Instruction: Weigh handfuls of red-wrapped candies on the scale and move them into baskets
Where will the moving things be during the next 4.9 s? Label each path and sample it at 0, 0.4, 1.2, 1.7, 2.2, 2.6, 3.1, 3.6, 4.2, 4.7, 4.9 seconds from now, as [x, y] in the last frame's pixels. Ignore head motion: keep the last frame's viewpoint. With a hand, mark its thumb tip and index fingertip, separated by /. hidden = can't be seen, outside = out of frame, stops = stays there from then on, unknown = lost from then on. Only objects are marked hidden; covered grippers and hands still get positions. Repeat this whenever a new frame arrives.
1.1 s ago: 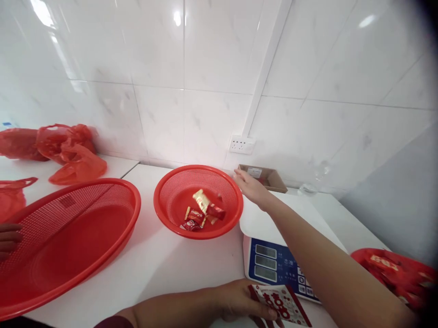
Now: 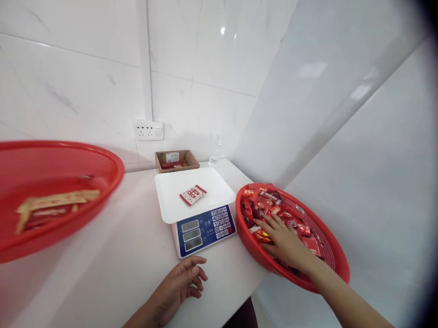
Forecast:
small red candy packet: hidden hidden hidden [244, 196] [203, 196] stops
handful of red-wrapped candies: hidden hidden hidden hidden hidden hidden hidden hidden [270, 194] [220, 180] [220, 182]
right hand: [263, 242]/[254, 222] [272, 212]/[273, 206] [270, 223]/[263, 218] [250, 190]/[244, 195] [244, 221]/[239, 210] [266, 246]/[251, 231] [273, 222]/[264, 218] [265, 243]/[252, 239] [266, 194]/[263, 189] [214, 175]/[214, 176] [215, 179]/[215, 179]

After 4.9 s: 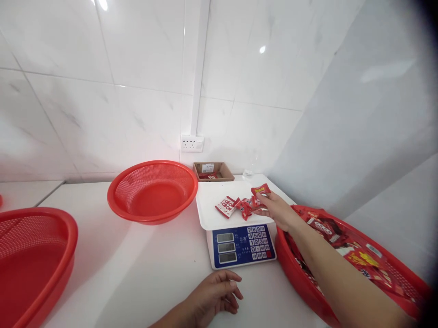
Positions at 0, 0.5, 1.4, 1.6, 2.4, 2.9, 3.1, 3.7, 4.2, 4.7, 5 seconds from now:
handful of red-wrapped candies: [258, 197] [246, 209] [238, 198] [243, 203] stops
left hand: [238, 284]/[239, 280] [237, 283]/[238, 281] [236, 285]/[238, 281] [237, 285]/[239, 281] [255, 288]/[249, 277] [253, 212]/[246, 201] [253, 216]/[245, 201] [263, 215]/[253, 199] [230, 195]/[223, 186] [227, 212]/[224, 197] [231, 214]/[227, 200]
right hand: [255, 193]/[254, 193] [244, 207]/[246, 214] [227, 206]/[231, 194] [237, 207]/[242, 194] [259, 296]/[255, 295] [265, 301]/[257, 297] [264, 301]/[257, 298] [268, 300]/[259, 298] [264, 302]/[257, 297] stops

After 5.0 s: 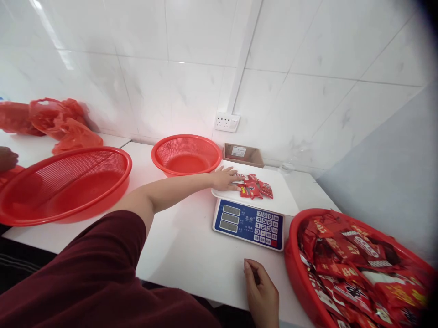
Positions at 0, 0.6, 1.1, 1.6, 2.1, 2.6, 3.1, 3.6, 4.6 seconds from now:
white and red candy packet: [240, 179] [240, 179] [240, 179] [240, 179] [240, 179] [246, 179] [213, 176] [179, 173] [179, 173]
small red candy packet: [244, 191] [244, 191] [244, 191] [244, 191] [244, 191] [248, 183] hidden hidden hidden
left hand: [242, 189]/[245, 179] [257, 194]/[258, 180] [260, 182]/[259, 170] [194, 173]/[194, 175] [240, 197]/[247, 177] [250, 186]/[247, 182] [210, 151]/[210, 153] [274, 198]/[273, 181] [209, 160]/[202, 150]

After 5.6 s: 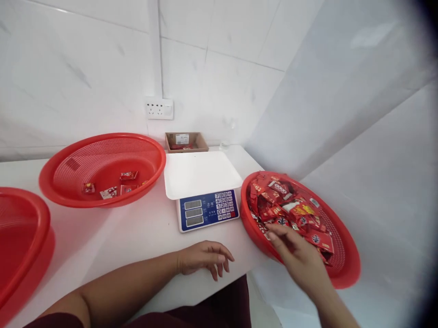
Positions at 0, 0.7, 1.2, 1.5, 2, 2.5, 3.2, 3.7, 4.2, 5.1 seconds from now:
handful of dark red and white candies: hidden hidden [289, 184] [225, 165] [200, 172] stops
left hand: [225, 258]/[232, 261] [214, 235]/[226, 239] [214, 233]/[225, 236] [212, 229]/[223, 232] [212, 229]/[223, 230] [215, 239]/[225, 237] [217, 241]/[226, 239] [219, 243]/[228, 240] stops
right hand: [268, 235]/[263, 227] [267, 224]/[255, 220] [287, 178]/[283, 177] [223, 154]/[223, 160] [210, 162]/[210, 157] [209, 175]/[211, 164] [259, 201]/[255, 201] [258, 221]/[249, 218] [267, 234]/[254, 222] [269, 200]/[270, 196]

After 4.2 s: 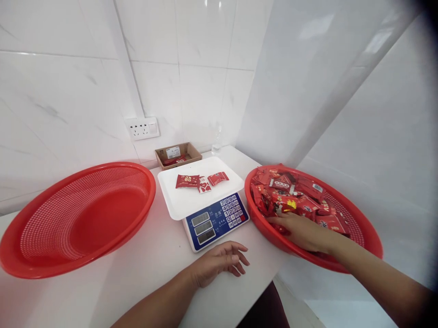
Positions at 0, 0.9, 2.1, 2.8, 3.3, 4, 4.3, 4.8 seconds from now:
red candies with gold lettering: hidden [281, 198] [212, 182] [211, 191] stops
left hand: [239, 258]/[247, 251] [238, 260]/[246, 253] [236, 262]/[244, 253] [234, 258]/[244, 252] [233, 256]/[244, 250] [248, 299]/[244, 299] [248, 294]/[246, 296] [223, 218]/[225, 210]
right hand: [283, 232]/[266, 223] [276, 197]/[275, 192] [190, 192]/[193, 177] [199, 182]/[194, 181] [190, 180]/[198, 173] [231, 215]/[229, 215] [230, 249]/[232, 259] [232, 258]/[230, 262]

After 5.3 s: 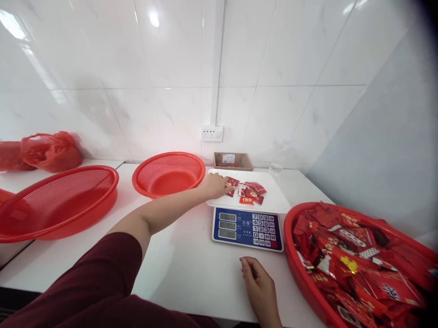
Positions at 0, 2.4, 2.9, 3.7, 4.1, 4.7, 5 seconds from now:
handful of dark red and white candies: [232, 186] [169, 190] stops
handful of red candy packets: hidden hidden hidden hidden [351, 272] [291, 189] [236, 186]
left hand: [236, 188]/[227, 183] [255, 214]/[260, 212] [199, 185]/[203, 176] [235, 247]/[241, 253] [235, 244]/[241, 249] [234, 247]/[240, 252] [232, 247]/[241, 255]
right hand: [242, 260]/[239, 263] [241, 261]/[240, 265] [239, 260]/[237, 264] [330, 291]/[323, 268] [342, 271]/[338, 265] [284, 181]/[287, 183] [235, 174]/[237, 178]

